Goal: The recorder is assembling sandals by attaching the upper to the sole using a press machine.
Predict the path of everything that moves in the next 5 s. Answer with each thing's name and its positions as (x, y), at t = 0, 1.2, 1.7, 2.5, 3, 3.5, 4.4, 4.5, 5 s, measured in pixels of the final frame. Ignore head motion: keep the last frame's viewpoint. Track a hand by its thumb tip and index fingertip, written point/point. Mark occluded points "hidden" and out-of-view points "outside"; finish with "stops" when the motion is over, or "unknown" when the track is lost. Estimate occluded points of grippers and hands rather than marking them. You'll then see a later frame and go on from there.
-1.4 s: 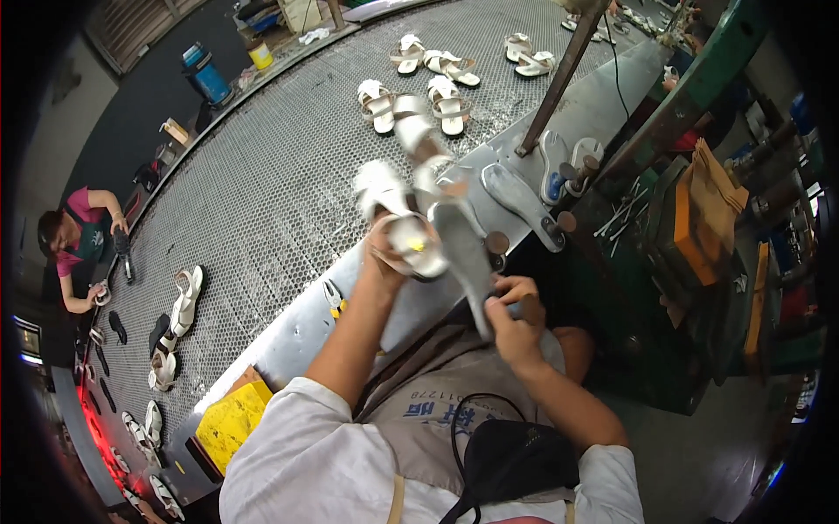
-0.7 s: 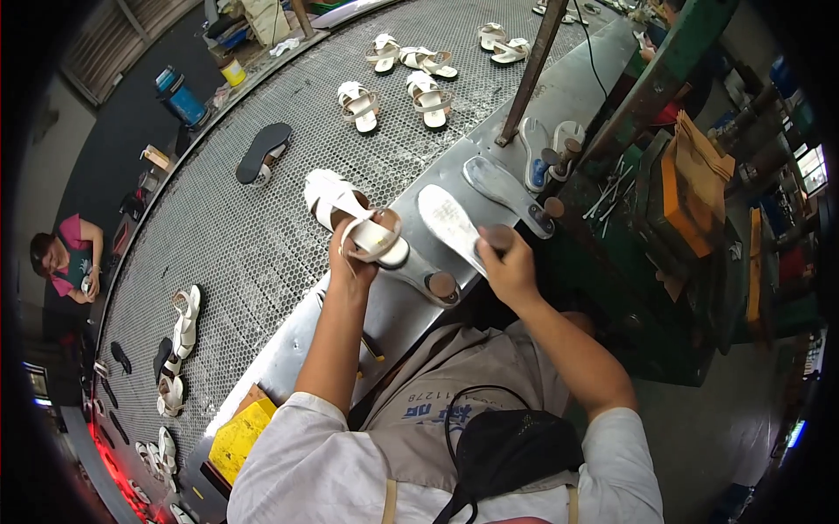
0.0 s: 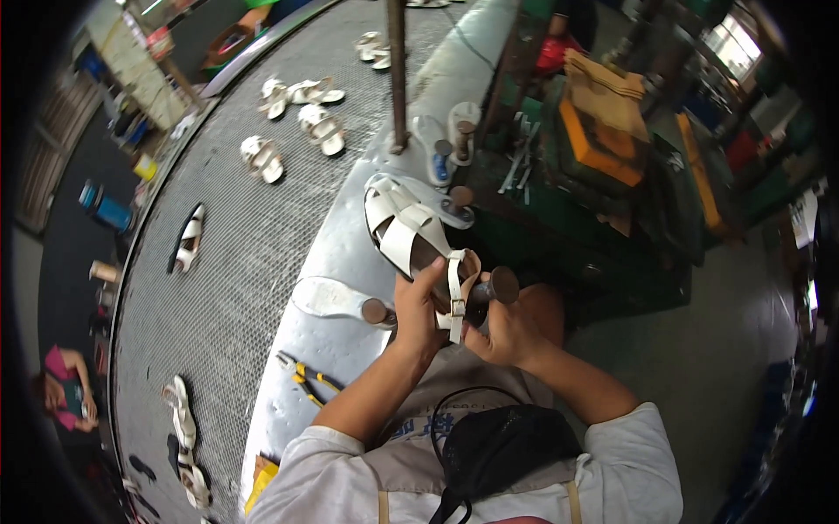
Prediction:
white sandal with black sole: (414, 242) (609, 88) (613, 91) (641, 83) (632, 98) (628, 91) (625, 96) (633, 101) (324, 226)
white sandal with black sole: (180, 411) (180, 411) (180, 411) (180, 411) (188, 402) (228, 307) (154, 370) (163, 387) (246, 338)
metal shoe last with knob: (459, 278) (615, 111) (619, 115) (662, 92) (647, 110) (641, 105) (637, 112) (643, 115) (390, 284)
left hand: (437, 260)/(433, 246) (333, 282)/(333, 274) (336, 297)/(335, 288) (248, 351)/(243, 340) (196, 375)/(191, 380) (231, 327)/(215, 328) (227, 321)/(230, 289) (261, 327)/(274, 292) (287, 290)/(296, 274)
right hand: (465, 325)/(473, 287) (602, 116)/(634, 121) (624, 138)/(654, 136) (652, 95)/(664, 107) (636, 102)/(645, 108) (638, 101)/(645, 105) (635, 110)/(648, 113) (642, 113)/(653, 117) (430, 301)/(431, 293)

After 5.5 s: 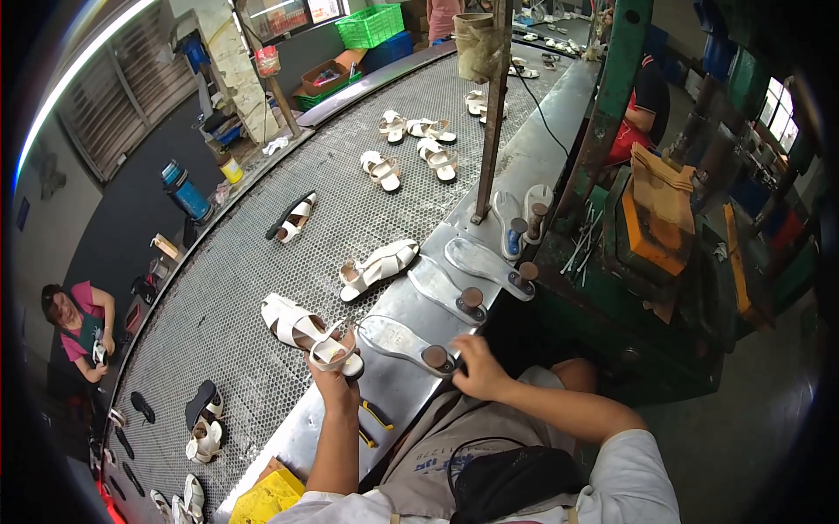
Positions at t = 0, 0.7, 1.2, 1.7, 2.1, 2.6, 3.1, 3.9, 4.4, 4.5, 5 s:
white sandal with black sole: (312, 335) (318, 261) (438, 304) (475, 335) (490, 337) (501, 353) (594, 260) (657, 178) (665, 179) stops
metal shoe last with knob: (406, 346) (428, 355) (474, 339) (489, 367) (503, 361) (516, 366) (607, 296) (659, 196) (668, 199) stops
left hand: (340, 349)/(320, 333) (350, 276)/(331, 265) (468, 341)/(447, 312) (377, 296)/(415, 282) (409, 293)/(430, 288) (441, 307)/(469, 313) (465, 317)/(465, 300) (451, 336)/(453, 314) (453, 339)/(454, 318) (455, 340)/(456, 319) (460, 338)/(461, 318)
right hand: (457, 366)/(456, 342) (481, 376)/(479, 377) (481, 360)/(496, 342) (485, 405)/(505, 358) (499, 398)/(511, 355) (518, 402)/(525, 354) (603, 322)/(606, 302) (648, 201)/(679, 210) (691, 210)/(698, 202) (694, 198)/(697, 187) (678, 191)/(679, 187)

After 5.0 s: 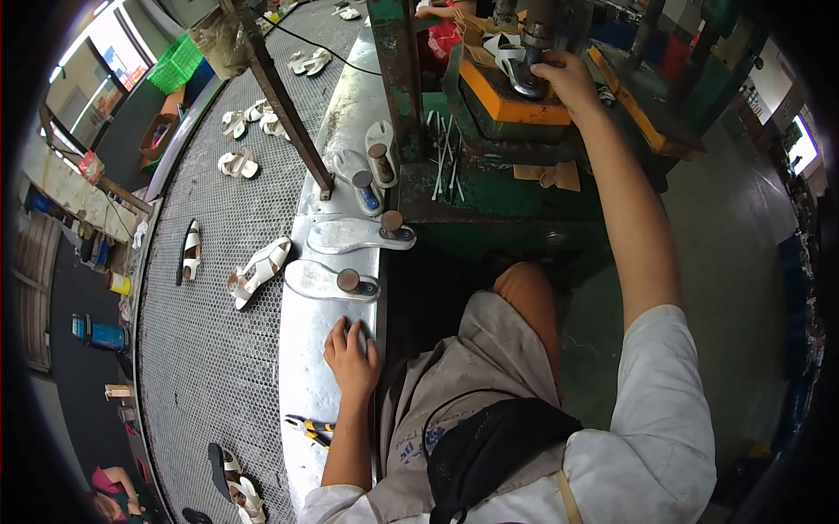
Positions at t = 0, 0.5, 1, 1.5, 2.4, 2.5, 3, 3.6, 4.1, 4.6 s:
white sandal with black sole: (511, 58) (491, 67) (254, 289) (208, 281) stops
white sandal with black sole: (224, 469) (224, 469) (224, 469) (210, 429) (240, 355) (226, 362) (223, 378) (276, 350) (298, 351) (321, 349)
metal shoe last with knob: (526, 79) (507, 81) (321, 348) (337, 345) (336, 349) (336, 355) (321, 359) (341, 368) (391, 346) (388, 352)
left hand: (368, 343)/(357, 323) (367, 360)/(365, 346) (247, 313)/(270, 291) (229, 443)/(193, 429) (250, 363)/(248, 358) (244, 373)/(243, 362) (213, 390)/(216, 351) (286, 333)/(302, 310) (307, 385)/(294, 326) (253, 321)/(280, 300)
right hand: (532, 63)/(532, 57) (496, 61)/(520, 67) (352, 355)/(359, 354) (369, 362)/(375, 357) (366, 366)/(366, 359) (364, 369)/(366, 361) (358, 367)/(364, 368) (345, 370)/(352, 375) (388, 390)/(378, 352) (403, 385)/(388, 318)

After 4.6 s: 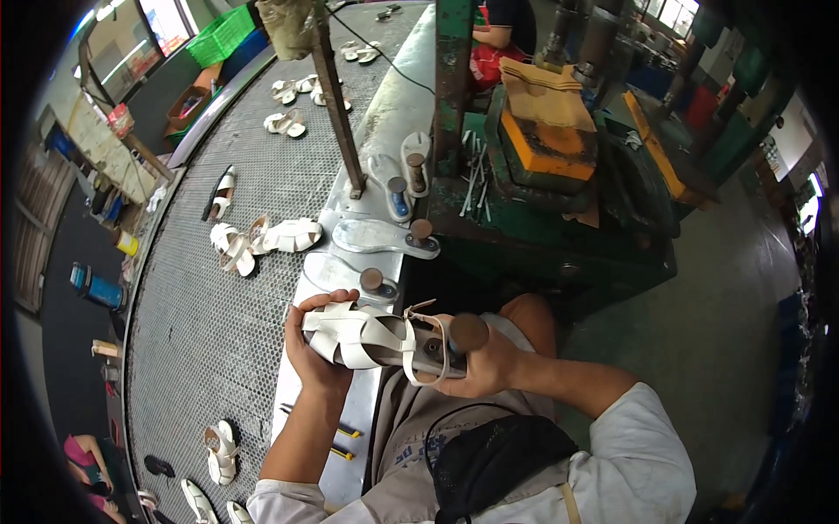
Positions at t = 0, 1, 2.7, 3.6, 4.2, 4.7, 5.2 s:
white sandal with black sole: (367, 338) (547, 91) (571, 86) (243, 324) stops
white sandal with black sole: (222, 451) (222, 451) (214, 402) (265, 375) (268, 353) (340, 312) (500, 183)
metal shoe last with knob: (422, 348) (557, 113) hidden (331, 326) (337, 348) stops
metal shoe last with knob: (350, 279) (350, 279) (350, 279) (350, 279) (332, 342) (396, 325) (544, 211)
left hand: (293, 304)/(325, 287) (399, 366)/(384, 323) (204, 389)/(209, 374) (261, 377)/(263, 360) (246, 338)/(255, 323) (381, 304)/(388, 295) (517, 341)/(523, 295)
right hand: (434, 380)/(429, 317) (544, 121)/(588, 119) (590, 84)/(612, 96) (377, 339)/(366, 324) (369, 334)/(365, 329) (412, 344)/(420, 321) (525, 235)/(541, 221)

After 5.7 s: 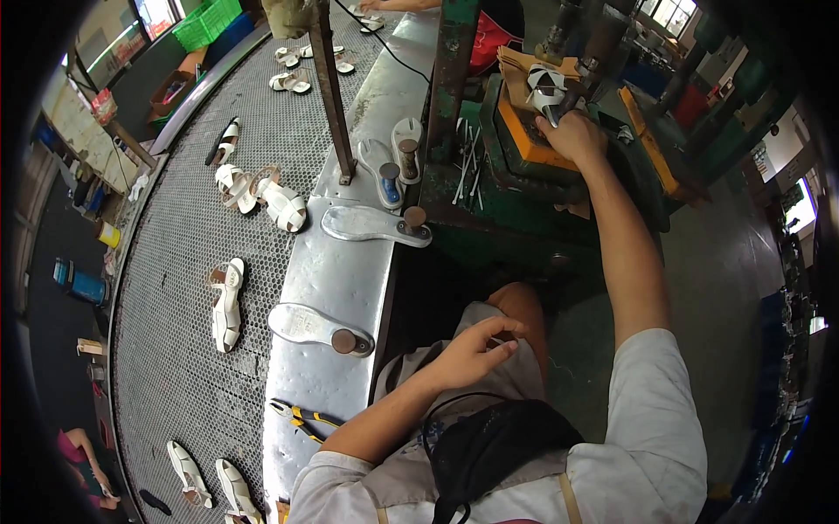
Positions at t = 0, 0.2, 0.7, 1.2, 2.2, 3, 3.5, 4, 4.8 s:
white sandal with black sole: (547, 89) (551, 94) hidden hidden hidden (582, 82) stops
metal shoe last with knob: (554, 111) (560, 114) hidden hidden hidden (597, 101) stops
yellow press pad: outside outside outside outside outside (425, 249) (488, 161) (654, 169) (654, 169)
yellow and black pliers: (302, 418) (302, 418) (302, 418) (302, 418) (302, 418) (302, 418) (302, 418) (302, 418) (386, 340)
left hand: (513, 346)/(523, 329) (512, 351)/(522, 336) (442, 449)/(442, 428) outside outside (253, 523)/(246, 513) (269, 517)/(265, 509) (309, 495)/(285, 484) (418, 352)/(400, 311)
right hand: (541, 119)/(568, 127) (542, 122)/(571, 127) (389, 396)/(390, 370) outside/(379, 520) outside/(304, 502) (531, 357)/(504, 329) (524, 251)/(503, 228) (578, 215)/(566, 230) (435, 364)/(420, 359)

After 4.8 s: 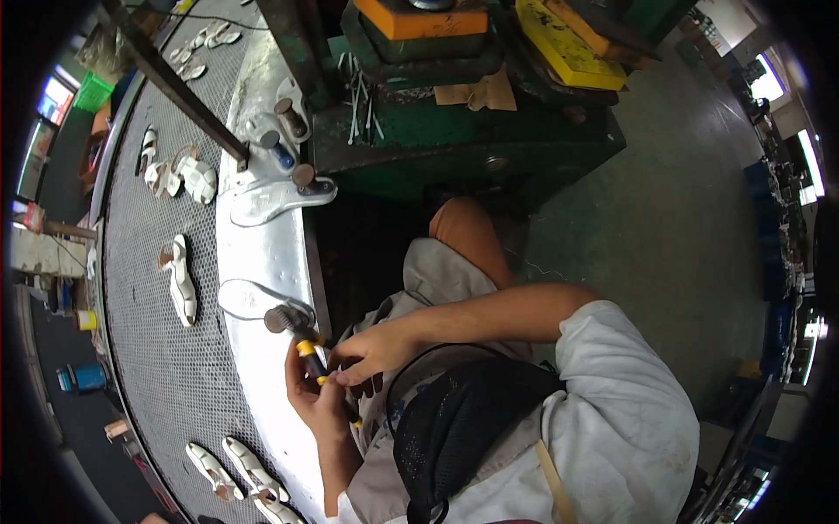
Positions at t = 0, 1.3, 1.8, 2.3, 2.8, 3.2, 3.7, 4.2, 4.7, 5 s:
white sandal with black sole: (181, 279) (181, 279) (181, 279) (175, 252) (182, 267) stops
white sandal with black sole: outside outside outside outside outside outside (369, 15) (375, 8) (203, 288) (138, 364)
white sandal with black sole: (254, 470) (254, 470) (254, 470) (254, 470) (254, 470) (254, 470) (241, 468) (252, 442) (251, 428) (171, 407)
metal shoe last with knob: outside outside outside outside outside outside (415, 12) (417, 15) (225, 354) (251, 395)
yellow and black pliers: (315, 363) hidden hidden hidden (547, 26) hidden hidden hidden (496, 94) (496, 94)
left hand: (331, 375)/(298, 339) (384, 363)/(386, 345) (189, 300)/(189, 290) (190, 282)/(164, 281) (193, 314)/(169, 305) (240, 428)/(215, 425) (258, 474)/(256, 477) (251, 433)/(243, 423) (251, 401)/(263, 367) (186, 359)/(190, 339)
right hand: (345, 388)/(343, 377) (621, 70)/(615, 68) (643, 74)/(654, 77) (593, 54)/(602, 54) (567, 63)/(585, 52) (497, 123)/(499, 93) (437, 27)/(447, 8) (434, 8)/(449, 5) (251, 346)/(241, 322) (301, 384)/(291, 377)

